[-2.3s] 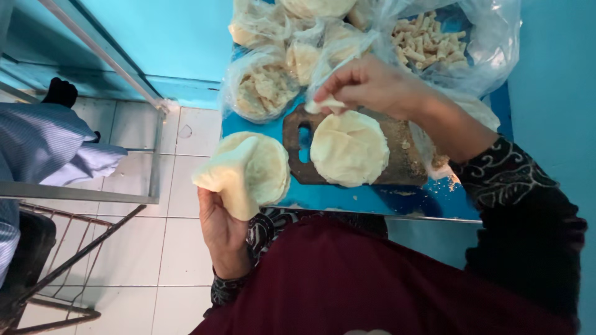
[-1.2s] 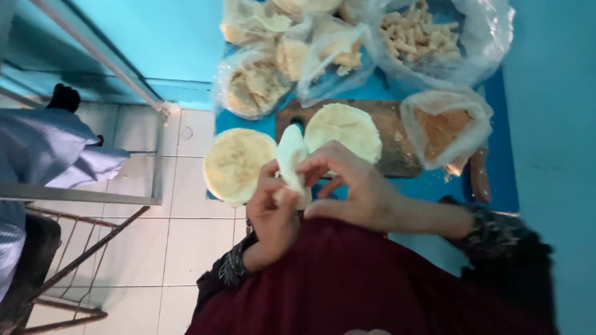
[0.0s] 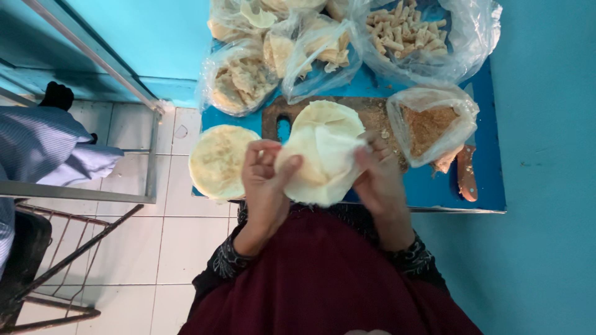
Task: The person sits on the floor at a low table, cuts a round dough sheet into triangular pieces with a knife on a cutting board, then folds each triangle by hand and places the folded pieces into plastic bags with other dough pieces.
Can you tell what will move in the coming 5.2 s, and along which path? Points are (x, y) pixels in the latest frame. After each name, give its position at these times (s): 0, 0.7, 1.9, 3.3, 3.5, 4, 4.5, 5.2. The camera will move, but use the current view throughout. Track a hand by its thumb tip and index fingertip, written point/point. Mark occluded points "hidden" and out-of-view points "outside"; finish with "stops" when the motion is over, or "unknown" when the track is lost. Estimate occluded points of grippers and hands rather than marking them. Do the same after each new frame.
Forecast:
knife with wooden handle: (467, 151) (467, 151) (467, 151) (467, 151) (498, 138) (449, 145) (360, 152) (343, 142)
thin limp dough sheets: (319, 166) (219, 156) (339, 184) hidden hidden hidden hidden hidden
left hand: (298, 159)/(279, 146) (216, 161)/(194, 160) (321, 188)/(317, 174) (368, 174)/(363, 150) (363, 167)/(363, 151) (361, 177)/(358, 162) (331, 182)/(333, 160) (313, 95)/(327, 72)
right hand: (361, 148)/(357, 142) (418, 113)/(421, 110) (357, 195)/(357, 175) (494, 158)/(519, 140) (488, 172)/(507, 151) (451, 189)/(472, 165) (377, 188)/(381, 161) (360, 172)/(362, 144)

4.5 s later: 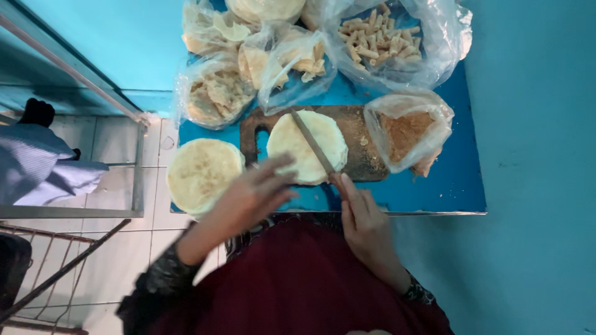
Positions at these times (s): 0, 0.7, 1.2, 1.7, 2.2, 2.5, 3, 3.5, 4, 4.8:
knife with wooden handle: (326, 165) (308, 153) (301, 143) (310, 140) (318, 145) (323, 148) (317, 154) (322, 166) (332, 181) (335, 204)
left hand: (293, 198)/(295, 176) (277, 109)/(290, 87) (266, 130)/(292, 103) (272, 130)/(301, 103) (278, 141)/(309, 113) (282, 144)/(313, 116) (282, 150)/(311, 123) (281, 150)/(303, 125) (283, 152)/(300, 129) (284, 157)/(310, 130)
right hand: (343, 202)/(345, 175) (326, 185)/(327, 157) (320, 179)/(320, 150) (327, 177)/(328, 150) (332, 181)/(331, 153) (336, 183)/(335, 155) (330, 189)/(329, 163) (337, 203)/(337, 176) (347, 219)/(348, 193) (352, 241)/(355, 215)

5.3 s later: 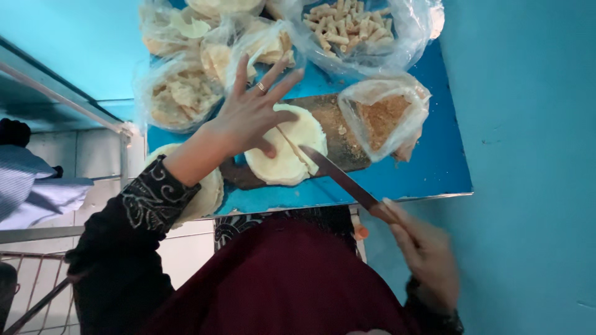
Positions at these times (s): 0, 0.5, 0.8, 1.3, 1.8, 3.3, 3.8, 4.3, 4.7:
knife with wooden handle: (356, 191) (336, 175) (320, 165) (306, 160) (310, 169) (414, 151) stops
stack of pale dough sheets: (287, 145) (287, 145) (287, 145) (287, 145) (287, 145) (287, 145) (284, 141) (276, 154) (274, 162)
left hand: (266, 157)/(292, 121) (271, 151)/(295, 111) (268, 150)/(294, 112) (263, 148)/(290, 114) (265, 154)/(292, 121) (263, 124)/(258, 118) (216, 168)/(212, 155) (234, 177)/(231, 163) (222, 189)/(254, 160)
right hand: (393, 224)/(390, 197) (362, 196)/(362, 171) (341, 187)/(339, 162) (317, 183)/(311, 157) (322, 199)/(319, 172) (328, 195)/(330, 176) (260, 179)/(255, 169) (232, 218)/(226, 206) (248, 208)/(239, 131)

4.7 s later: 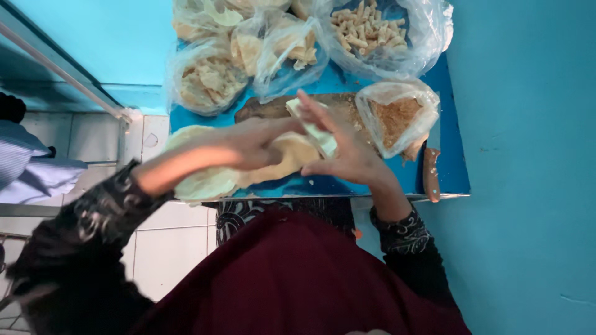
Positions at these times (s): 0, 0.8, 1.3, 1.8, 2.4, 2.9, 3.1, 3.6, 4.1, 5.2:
knife with wooden handle: (432, 149) (432, 149) (432, 149) (432, 149) (432, 149) (429, 147) (427, 146) (443, 144) (318, 153) (324, 147)
stack of pale dough sheets: (298, 147) (319, 125) (319, 122) (318, 118) (306, 102) (309, 132) (308, 137) stops
left hand: (275, 155)/(307, 130) (317, 107)/(329, 80) (304, 100)/(309, 78) (297, 132)/(314, 89) (272, 128)/(279, 109) (278, 163)/(287, 136) (279, 163)/(283, 140) (267, 152)/(275, 138) (262, 155)/(271, 137) (290, 133)/(323, 118)
right hand: (303, 173)/(305, 97) (325, 133)/(330, 115) (317, 153)/(320, 124) (322, 139)/(320, 121) (325, 117)/(318, 108) (382, 139)/(380, 123) (409, 164)/(430, 144) (422, 169)/(442, 151) (322, 183)/(327, 152) (335, 170)/(340, 143)

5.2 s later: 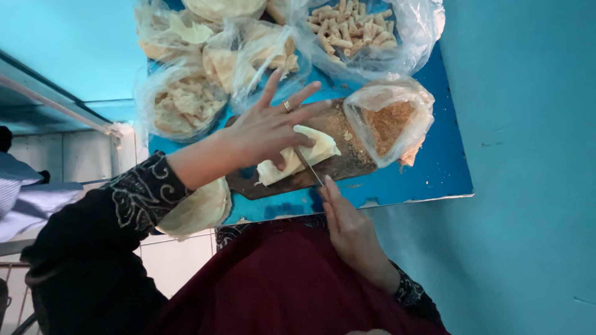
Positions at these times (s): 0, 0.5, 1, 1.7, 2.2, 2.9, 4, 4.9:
knife with wooden handle: (315, 174) (312, 179) (310, 188) (427, 259) (448, 165) (422, 171) stops
stack of pale dough sheets: (298, 154) (298, 154) (298, 154) (298, 154) (298, 154) (308, 155) (311, 148) hidden
clear plastic bag of dough wedges: (253, 61) (253, 61) (253, 61) (253, 61) (253, 61) (253, 61) (260, 65) (235, 66)
left hand: (274, 168)/(309, 149) (279, 166)/(309, 151) (279, 175)/(311, 160) (280, 185)/(310, 157) (299, 195)/(280, 153) (289, 185)/(275, 159) (241, 57)/(237, 46) (196, 111)/(195, 55)
right hand: (326, 208)/(328, 180) (319, 210)/(323, 181) (314, 208)/(318, 181) (450, 284)/(452, 249) (432, 174)/(450, 158) (440, 166)/(469, 142) (298, 187)/(292, 149) (190, 51)/(198, 42)

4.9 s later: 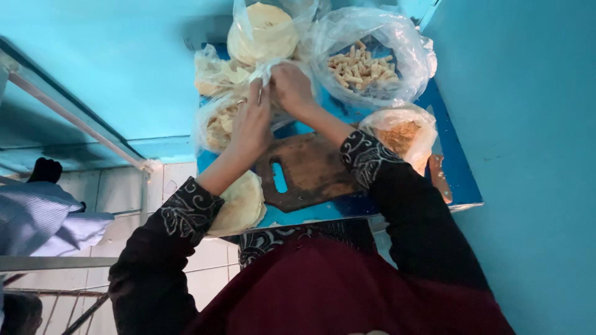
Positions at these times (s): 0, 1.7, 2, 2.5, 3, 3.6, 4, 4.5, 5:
stack of round browned dough sheets: (237, 203) outside outside outside (268, 24) stops
clear plastic bag of round sheets: (264, 33) (264, 33) (263, 30) (261, 24) (264, 22) (262, 28) (263, 28) (265, 27) (273, 45)
small bundle of triangular dough pieces: hidden hidden hidden hidden hidden hidden (278, 85) (289, 163) (314, 207)
left hand: (259, 121)/(265, 79) (253, 7)/(226, 2) outside outside (274, 8)/outside (251, 11)/outside unknown
right hand: (260, 77)/(266, 71) outside outside outside (302, 22)/(288, 14) (268, 111)/(271, 86) (282, 89)/(289, 75) (304, 170)/(298, 134) (328, 207)/(326, 176)

